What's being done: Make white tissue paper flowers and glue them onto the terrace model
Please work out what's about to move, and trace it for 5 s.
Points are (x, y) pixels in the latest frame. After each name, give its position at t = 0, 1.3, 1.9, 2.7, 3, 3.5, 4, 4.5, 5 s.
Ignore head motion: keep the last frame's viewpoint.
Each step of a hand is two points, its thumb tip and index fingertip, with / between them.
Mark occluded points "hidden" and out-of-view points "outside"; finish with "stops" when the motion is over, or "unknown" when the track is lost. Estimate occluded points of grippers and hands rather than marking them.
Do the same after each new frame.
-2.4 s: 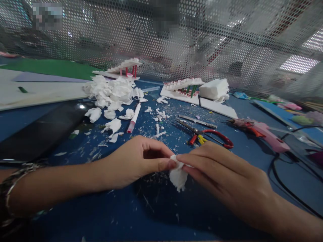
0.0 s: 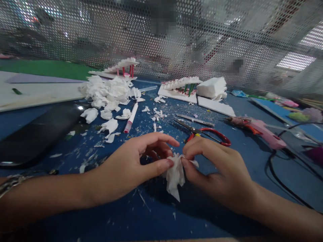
white tissue paper flower: (176, 174) (173, 172) (176, 171) (174, 170) (175, 166) (175, 166) (175, 162) (173, 160) (175, 158)
left hand: (171, 162)/(179, 148) (168, 160)/(174, 149) (174, 163)/(175, 146) (175, 162)/(178, 152) (171, 157)/(175, 146) (171, 154)/(174, 141) (175, 159)/(182, 158) (174, 153)/(180, 159) (173, 154)/(181, 157)
right hand: (186, 159)/(186, 164) (181, 163)/(178, 166) (182, 159)/(182, 165) (181, 160)/(182, 164) (178, 156)/(179, 154) (178, 155)/(179, 159) (180, 155)/(178, 159) (180, 155)/(182, 158) (179, 155)/(179, 159)

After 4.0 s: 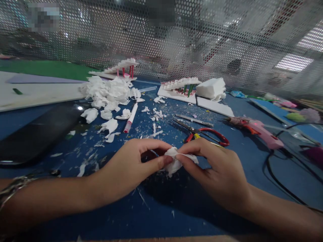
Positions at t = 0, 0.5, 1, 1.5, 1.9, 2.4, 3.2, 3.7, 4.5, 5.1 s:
white tissue paper flower: (174, 161) (171, 159) (174, 157) (173, 158) (171, 161) (170, 162) (171, 168) (173, 178) (173, 180) (174, 175)
left hand: (174, 158)/(181, 157) (173, 152)/(179, 158) (172, 153)/(179, 156) (172, 153)/(175, 157) (171, 155)/(167, 159) (171, 158)/(165, 161) (175, 158)/(167, 163) (177, 168)/(168, 171) (176, 172)/(170, 175) (173, 169)/(177, 174)
right hand: (178, 154)/(177, 158) (179, 154)/(181, 157) (178, 154)/(178, 158) (185, 154)/(184, 145) (182, 155)/(174, 156) (180, 159)/(170, 155) (200, 174)/(174, 160) (196, 183)/(178, 179) (182, 168)/(177, 167) (179, 166)/(181, 170)

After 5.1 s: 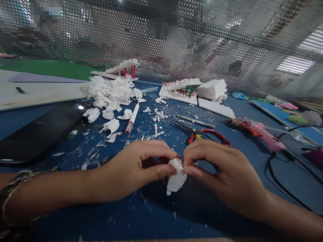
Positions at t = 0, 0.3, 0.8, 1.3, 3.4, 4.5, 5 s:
white tissue paper flower: (176, 176) (176, 173) (176, 177) (180, 171) (159, 141) (161, 143) (158, 136)
pink hot glue gun: (258, 132) (258, 132) (258, 132) (258, 132) (272, 90) (204, 118) (205, 118)
left hand: (175, 170)/(179, 175) (169, 161)/(179, 173) (173, 167)/(179, 172) (179, 176)/(182, 170) (158, 143)/(158, 141) (158, 144)/(159, 143) (158, 136)/(157, 136)
right hand: (182, 167)/(183, 171) (179, 164)/(183, 169) (175, 187)/(185, 184) (177, 170)/(187, 175) (258, 105)/(263, 105) (210, 131)/(210, 119) (211, 131)/(212, 118)

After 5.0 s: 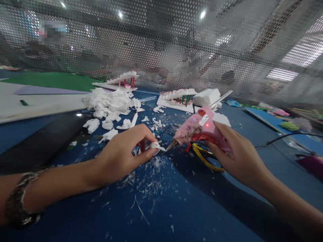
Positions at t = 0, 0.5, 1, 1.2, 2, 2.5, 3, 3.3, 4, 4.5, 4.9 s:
white tissue paper flower: (155, 147) (152, 140) (155, 152) (155, 153) (160, 163) (160, 168) (159, 173) (159, 180) (159, 173) (158, 169) (161, 179)
pink hot glue gun: (199, 128) (231, 124) (249, 141) stops
left hand: (155, 146)/(154, 147) (155, 137)/(150, 136) (158, 149)/(155, 147) (159, 153)/(157, 150) (161, 162)/(166, 160) (159, 167)/(165, 149) (163, 174)/(164, 153) (165, 180)/(165, 159) (162, 174)/(164, 156) (158, 171)/(164, 155) (166, 182)/(170, 163)
right hand: (206, 140)/(207, 128) (231, 130)/(244, 136) (234, 128)/(246, 133) (184, 162)/(182, 136) (161, 164)/(160, 155) (164, 169)/(158, 161) (167, 172)/(158, 168) (168, 179)/(161, 174) (177, 146)/(176, 160) (173, 156)/(176, 164) (162, 198)/(156, 170)

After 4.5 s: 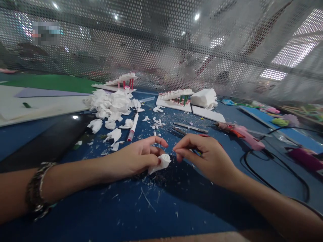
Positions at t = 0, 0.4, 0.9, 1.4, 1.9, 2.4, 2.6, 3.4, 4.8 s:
white tissue paper flower: (161, 163) (165, 170) (167, 164) (169, 169) (166, 160) (167, 163) (168, 171) (169, 164) (172, 171)
left hand: (161, 165)/(166, 151) (169, 173)/(173, 157) (174, 175)/(172, 176) (179, 167)/(168, 182) (171, 155)/(163, 174) (176, 164)/(166, 177) (178, 172)/(166, 186) (170, 168)/(175, 176) (175, 171)/(165, 188)
right hand: (175, 150)/(178, 158) (168, 185)/(160, 162) (167, 169)/(169, 166) (173, 177)/(162, 163) (186, 141)/(192, 160) (178, 151)/(186, 160) (181, 144)/(195, 160) (177, 150)/(185, 161) (173, 178)/(167, 168)

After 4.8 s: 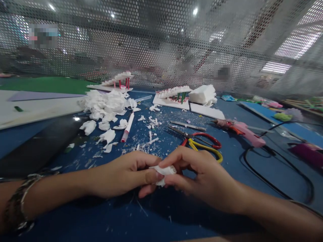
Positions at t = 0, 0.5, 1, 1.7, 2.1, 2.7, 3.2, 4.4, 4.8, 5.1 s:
white tissue paper flower: (164, 173) (162, 169) (153, 152) (161, 167) (159, 168) (162, 172) (163, 176) (163, 173) (161, 173) (162, 163)
left hand: (167, 173)/(157, 192) (168, 169)/(158, 185) (165, 159)/(147, 175) (171, 166)/(151, 191) (169, 162)/(151, 189) (172, 174)/(157, 196) (168, 176)/(148, 203) (160, 175)/(154, 192) (168, 176)/(152, 199) (162, 165)/(154, 185)
right hand: (164, 181)/(159, 171) (174, 157)/(169, 158) (178, 143)/(179, 151) (163, 174)/(158, 170) (168, 167)/(156, 168) (163, 176)/(157, 169) (166, 184)/(159, 174) (163, 181)/(158, 179) (165, 177)/(159, 182) (170, 169)/(163, 158)

